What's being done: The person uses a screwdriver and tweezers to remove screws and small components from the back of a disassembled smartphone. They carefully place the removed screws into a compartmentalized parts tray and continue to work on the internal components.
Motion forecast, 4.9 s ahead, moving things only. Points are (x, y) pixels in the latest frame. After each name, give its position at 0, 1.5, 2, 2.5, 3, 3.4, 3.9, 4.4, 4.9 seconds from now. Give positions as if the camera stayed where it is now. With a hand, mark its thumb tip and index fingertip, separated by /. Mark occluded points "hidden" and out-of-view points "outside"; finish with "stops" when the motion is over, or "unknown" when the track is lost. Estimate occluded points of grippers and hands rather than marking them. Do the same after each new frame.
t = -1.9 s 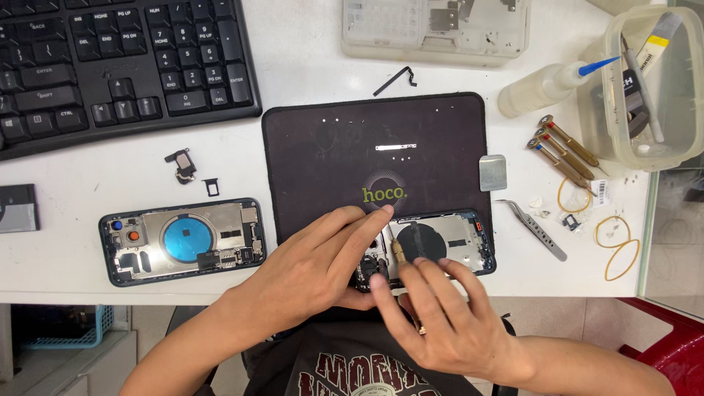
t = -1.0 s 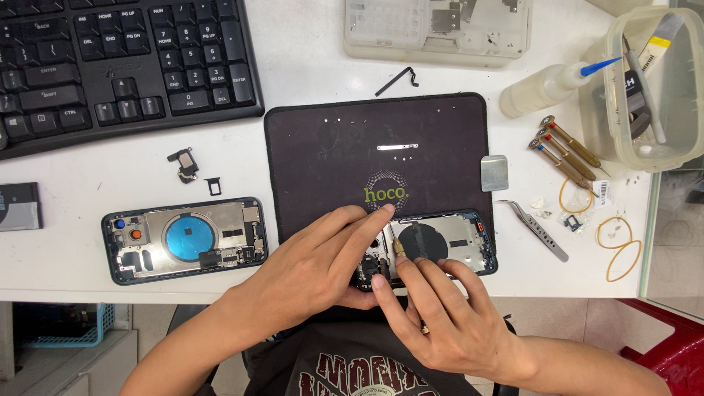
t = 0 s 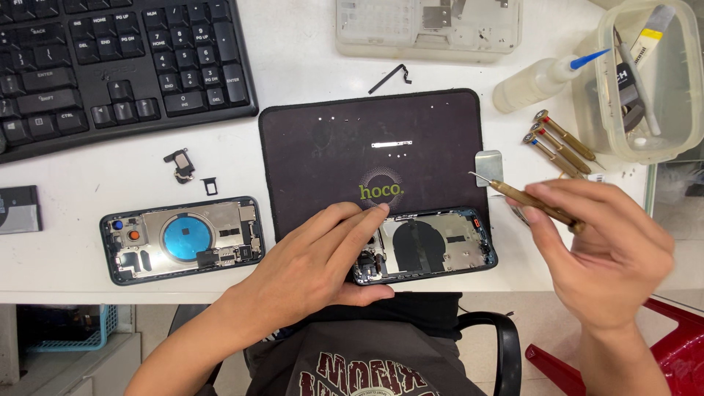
brass precision screwdriver: (530, 201) (490, 160) (458, 221) (453, 214) (454, 214) (452, 219) (444, 231) (425, 239) (454, 240)
right hand: (534, 208)/(543, 186) (479, 168)/(451, 117) (445, 235)/(439, 211) (455, 230)/(442, 211) (453, 230)/(441, 215) (456, 234)/(442, 218) (429, 237)/(419, 212) (416, 244)/(412, 220) (436, 243)/(435, 225)

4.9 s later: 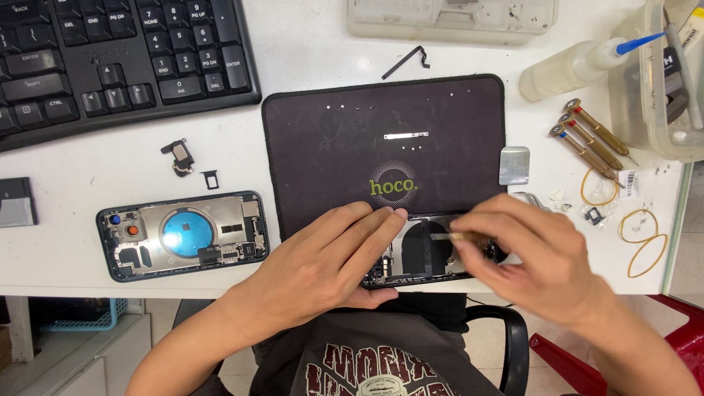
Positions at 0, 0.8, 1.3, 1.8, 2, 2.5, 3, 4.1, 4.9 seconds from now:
open phone housing with black coil: (425, 247) (419, 241) (413, 237) (420, 237) (419, 237) (419, 235) (426, 240) (425, 233) (423, 230)
brass precision screwdriver: (475, 236) (412, 256) (432, 240) (426, 253) (422, 261) (437, 276) (540, 280) (544, 240) (528, 236)
curved metal tweezers: (539, 206) (539, 206) (539, 206) (539, 206) (539, 206) (539, 206) (539, 206) (539, 206) (579, 222)
left hand: (388, 302)/(395, 214) (391, 295)/(386, 198) (397, 298)/(368, 190) (397, 296)/(371, 190) (397, 296)/(374, 190) (396, 292)/(388, 194) (399, 290)/(395, 208) (406, 287)/(374, 221) (407, 285)/(371, 217)
right hand: (454, 238)/(455, 220) (407, 250)/(408, 234) (412, 245)/(418, 233) (419, 244)/(427, 234) (409, 238)/(417, 230) (406, 265)/(412, 258) (517, 251)/(527, 241) (535, 234)/(543, 219) (569, 217)/(581, 214)

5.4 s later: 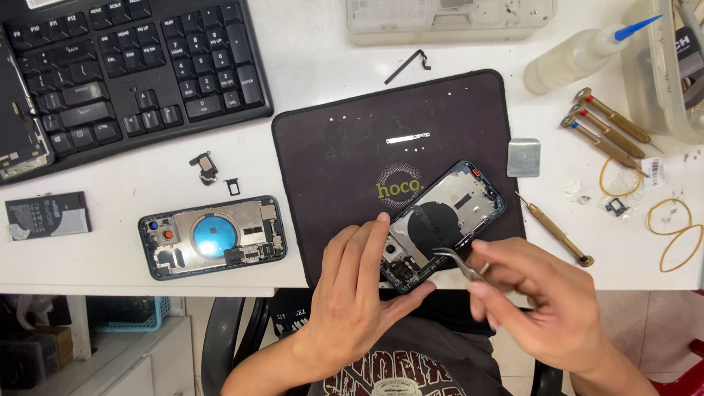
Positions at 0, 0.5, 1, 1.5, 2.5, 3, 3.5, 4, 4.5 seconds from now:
open phone housing with black coil: (433, 227) (433, 229) (433, 229) (433, 230) (449, 233) (445, 235) (447, 232) stops
curved metal tweezers: (484, 282) (536, 279) (469, 277) (467, 271) (480, 241) (498, 237) (485, 258) (486, 240) (488, 238)
left hand: (424, 285)/(380, 218) (423, 288)/(380, 221) (424, 286)/(380, 222) (427, 289)/(380, 223) (388, 260)/(404, 226) (399, 263)/(407, 235) (402, 248)/(407, 235) (412, 244)/(409, 232) (394, 261)/(415, 236)
right hand: (483, 284)/(481, 251) (502, 293)/(486, 266) (436, 262)/(434, 238) (435, 256)/(433, 237) (444, 251)/(444, 235) (458, 252)/(459, 242) (444, 256)/(453, 239) (451, 252)/(449, 238) (452, 252)/(449, 238)

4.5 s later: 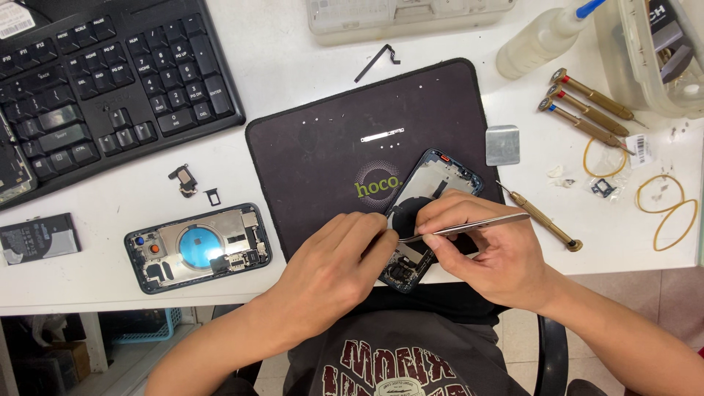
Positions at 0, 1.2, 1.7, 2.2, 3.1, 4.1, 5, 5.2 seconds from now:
open phone housing with black coil: (421, 221) (418, 220) (414, 221) (402, 224) (397, 221) (411, 223) stops
curved metal tweezers: (466, 228) (552, 187) stops
white adhesive strip: hidden hidden hidden hidden (384, 241) (405, 252) (391, 241) (390, 242)
left hand: (373, 258)/(389, 232) (386, 247)/(387, 227) (389, 238)/(382, 229) (392, 308)/(363, 239) (396, 290)/(365, 241) (369, 263)/(377, 233) (407, 285)/(375, 243) (406, 285)/(371, 247)
right hand: (431, 245)/(426, 231) (417, 256)/(414, 231) (393, 242)/(393, 223) (383, 250)/(388, 235) (398, 267)/(397, 261) (416, 248)/(420, 239) (399, 241)/(397, 231) (401, 253)/(401, 243)

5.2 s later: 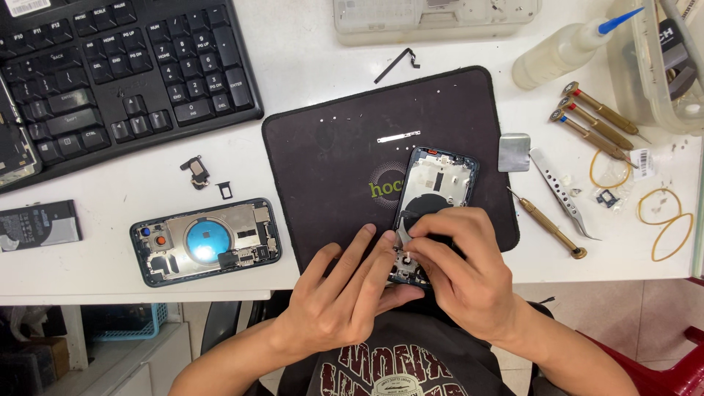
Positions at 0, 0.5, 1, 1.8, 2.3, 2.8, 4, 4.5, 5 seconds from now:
open phone housing with black coil: (431, 217) (431, 217) (431, 219) (441, 230) (457, 340) (457, 340) (435, 248) (435, 241) (431, 236)
white adhesive strip: (404, 241) (405, 243) (416, 263) (432, 291) (459, 368) hidden hidden hidden hidden
left hand: (418, 285)/(386, 245) (420, 289)/(385, 252) (416, 286)/(383, 250) (417, 288)/(390, 248) (438, 394)/(427, 352) outside (401, 292)/(388, 224) (389, 283)/(405, 207) (386, 285)/(397, 201)
right hand: (413, 253)/(416, 242) (419, 262)/(418, 253) (423, 283)/(427, 274) (439, 300)/(444, 297) (456, 365)/(456, 360) outside/(412, 363) (565, 215)/(576, 205) (542, 214)/(551, 199) (530, 215)/(539, 197)

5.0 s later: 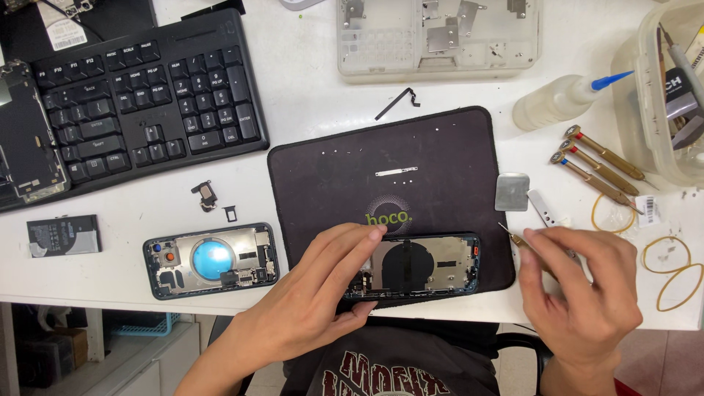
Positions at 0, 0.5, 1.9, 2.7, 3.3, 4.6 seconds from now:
open phone housing with black coil: (408, 266) (414, 271) (419, 288) (424, 293) (417, 269) (430, 257)
left hand: (370, 309)/(378, 230) (373, 303)/(373, 252) (363, 325)/(367, 280) (380, 345)/(314, 278) (374, 317)/(346, 237) (237, 276)/(219, 207)
right hand: (520, 249)/(527, 233) (430, 302)/(445, 241) (437, 303)/(478, 264) (441, 324)/(479, 258) (436, 300)/(452, 235) (571, 284)/(586, 267)

